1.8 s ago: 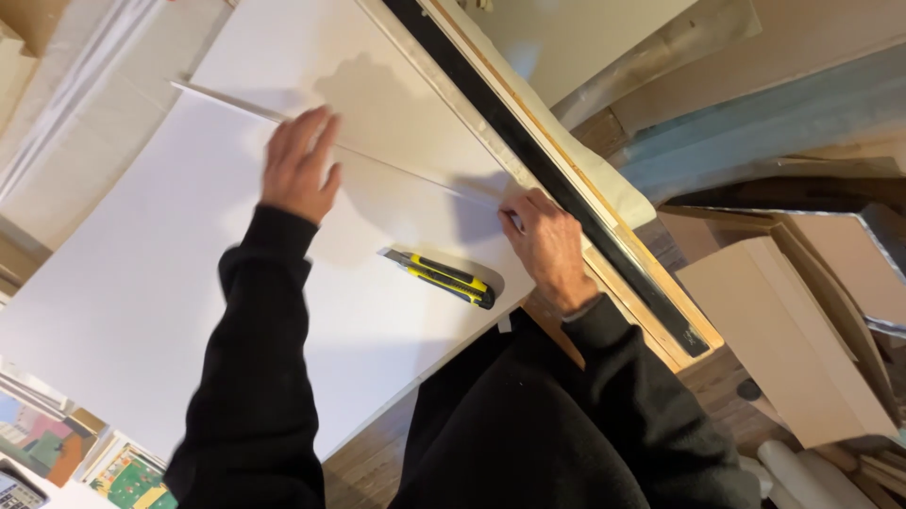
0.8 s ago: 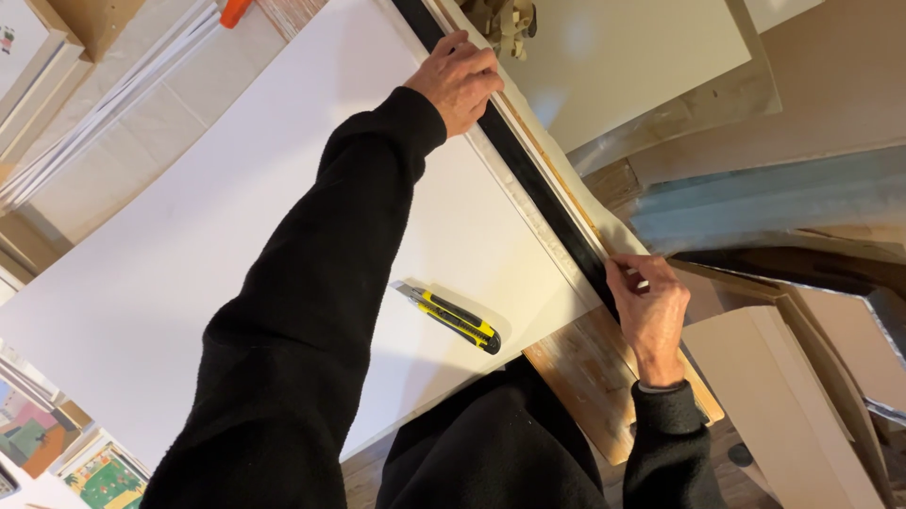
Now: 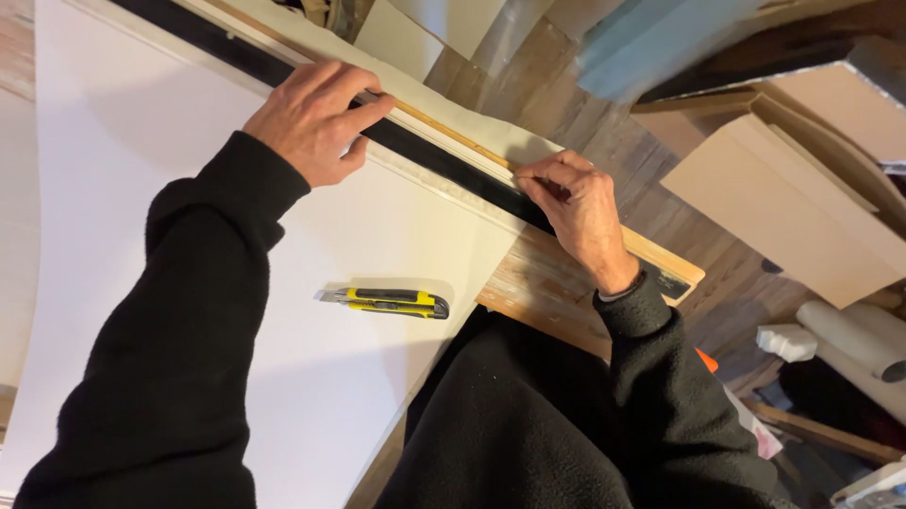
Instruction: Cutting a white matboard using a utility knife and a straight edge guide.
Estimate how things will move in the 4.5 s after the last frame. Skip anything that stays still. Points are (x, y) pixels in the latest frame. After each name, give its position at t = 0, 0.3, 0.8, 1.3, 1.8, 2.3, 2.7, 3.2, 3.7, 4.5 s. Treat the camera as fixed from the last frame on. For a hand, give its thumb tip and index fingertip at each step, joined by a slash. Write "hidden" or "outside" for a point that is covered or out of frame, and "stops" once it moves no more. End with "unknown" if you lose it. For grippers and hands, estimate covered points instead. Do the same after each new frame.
thin white matboard strip: (276, 64) (280, 63) (319, 67) (317, 64) (314, 66) (314, 63) (315, 65) (319, 71) (314, 78) (369, 107)
orange spring clamp: (706, 361) (706, 361) (706, 361) (706, 361) (706, 361) (706, 361) (706, 361) (706, 361) (706, 361) (631, 319)
left hand: (353, 125)/(380, 95) (360, 134)/(389, 100) (400, 144)/(422, 113) (399, 140)/(417, 109) (401, 139)/(416, 110) (398, 137)/(418, 106) (396, 135)/(414, 107) (464, 162)/(485, 159) (458, 164)/(475, 162) (446, 159)/(463, 157)
right hand: (523, 186)/(518, 174) (554, 179)/(551, 164) (546, 187)/(545, 179) (534, 196)/(539, 171) (531, 201)/(533, 171) (528, 198)/(532, 171) (525, 197)/(530, 172) (521, 198)/(529, 174) (537, 209)/(549, 171) (642, 349)/(633, 310)

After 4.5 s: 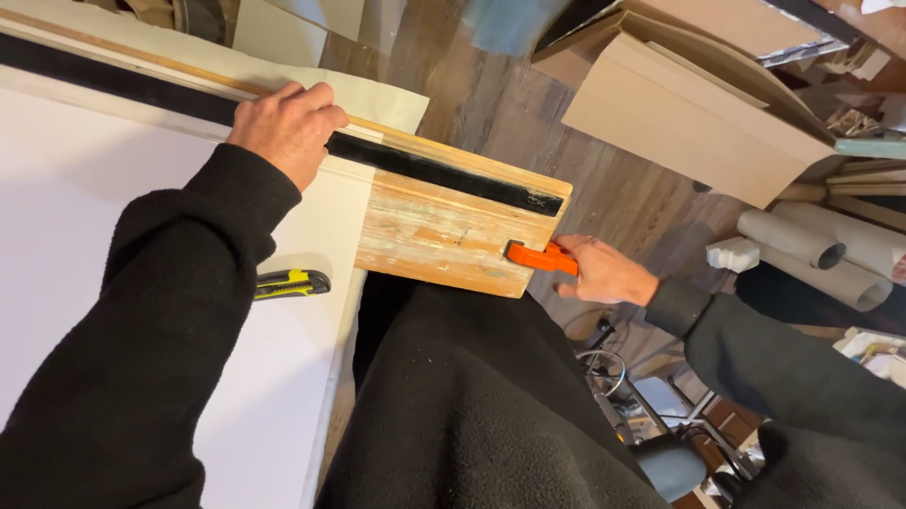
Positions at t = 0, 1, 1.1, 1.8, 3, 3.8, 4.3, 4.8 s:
thin white matboard strip: (198, 83) (206, 87) (198, 67) (73, 20) outside outside outside outside
orange spring clamp: (549, 259) (578, 218) (576, 217) hidden hidden hidden hidden hidden
left hand: (307, 127)/(328, 122) (324, 125)/(332, 131) (342, 112)/(341, 120) (347, 145)/(333, 116) outside outside outside outside
right hand: (567, 286)/(555, 249) (592, 238)/(592, 216) (588, 244)/(592, 208) (78, 67)/(48, 16) (13, 46)/outside (29, 48)/outside (45, 51)/outside (32, 54)/outside

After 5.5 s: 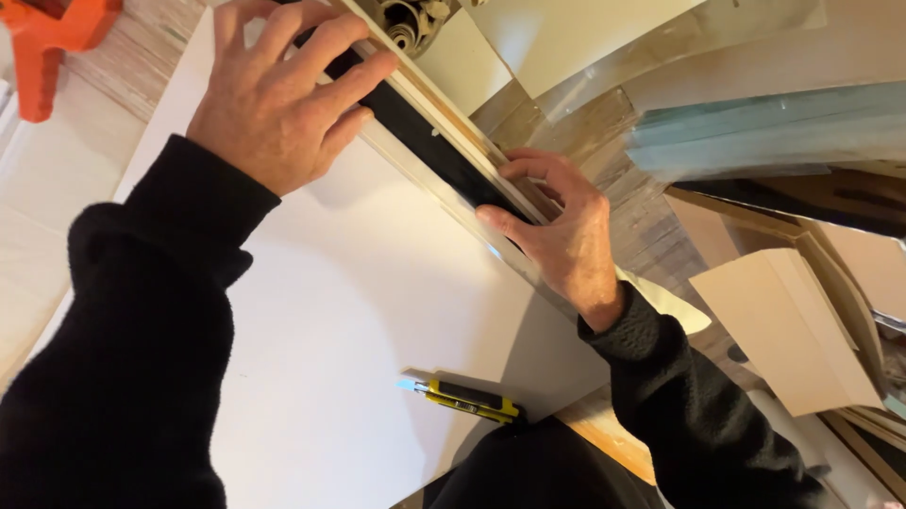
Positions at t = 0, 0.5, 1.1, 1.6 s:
thin white matboard strip: (450, 124) (438, 117) (416, 119) (422, 122)
left hand: (363, 85)/(384, 49) (351, 77)/(371, 43) (333, 96)/(347, 50) (339, 91)/(349, 45)
right hand: (479, 218)/(499, 181) (476, 208)/(494, 174) (460, 212)/(478, 176) outside

